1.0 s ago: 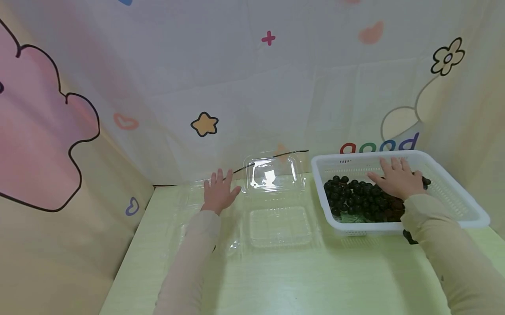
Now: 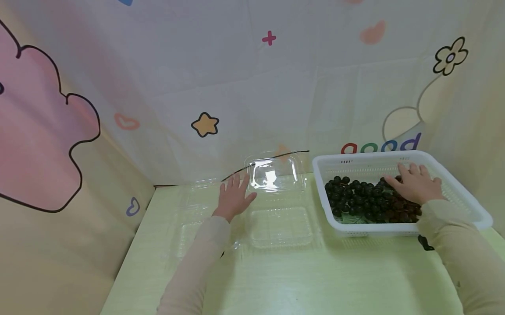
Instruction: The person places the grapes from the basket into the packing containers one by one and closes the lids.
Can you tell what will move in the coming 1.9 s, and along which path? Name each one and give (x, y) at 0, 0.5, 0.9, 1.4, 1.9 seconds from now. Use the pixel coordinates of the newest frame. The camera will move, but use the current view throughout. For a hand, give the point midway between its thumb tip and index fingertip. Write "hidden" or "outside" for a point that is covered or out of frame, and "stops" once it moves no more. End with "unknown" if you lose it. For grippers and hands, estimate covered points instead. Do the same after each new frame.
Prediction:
right hand: (385, 168) (395, 169) (403, 172) (414, 178) (421, 183)

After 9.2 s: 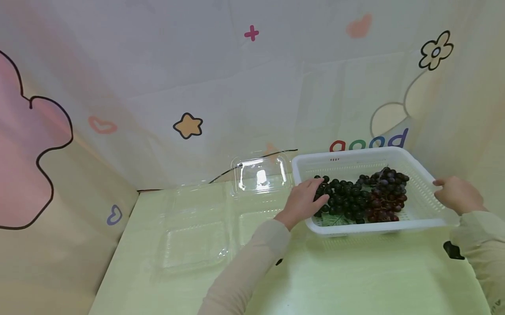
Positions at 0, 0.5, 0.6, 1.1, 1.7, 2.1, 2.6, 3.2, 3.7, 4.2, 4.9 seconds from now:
left hand: (324, 185) (327, 183) (328, 183) (332, 181) (332, 181) (331, 183) (332, 187) (333, 188) (335, 189) (332, 186) (327, 182)

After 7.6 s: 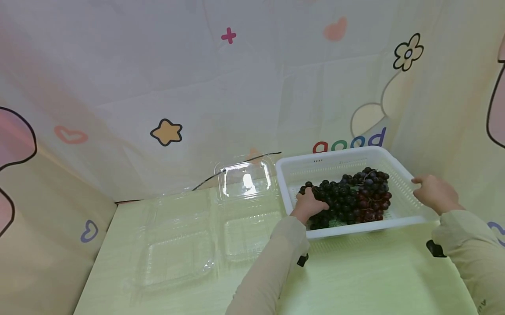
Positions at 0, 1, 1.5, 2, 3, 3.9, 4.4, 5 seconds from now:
left hand: (317, 193) (320, 196) (323, 198) (325, 199) (326, 199) (327, 199) (328, 193) (327, 189)

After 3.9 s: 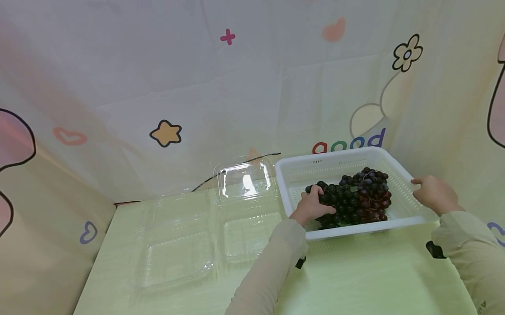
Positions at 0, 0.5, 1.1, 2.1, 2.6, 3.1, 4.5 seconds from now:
bunch of dark green-black grapes: (327, 199) (328, 198) (329, 198) (330, 197) (329, 194) (328, 192) (319, 180)
left hand: (326, 200) (328, 194) (326, 190) (327, 186) (327, 183) (325, 181) (314, 166)

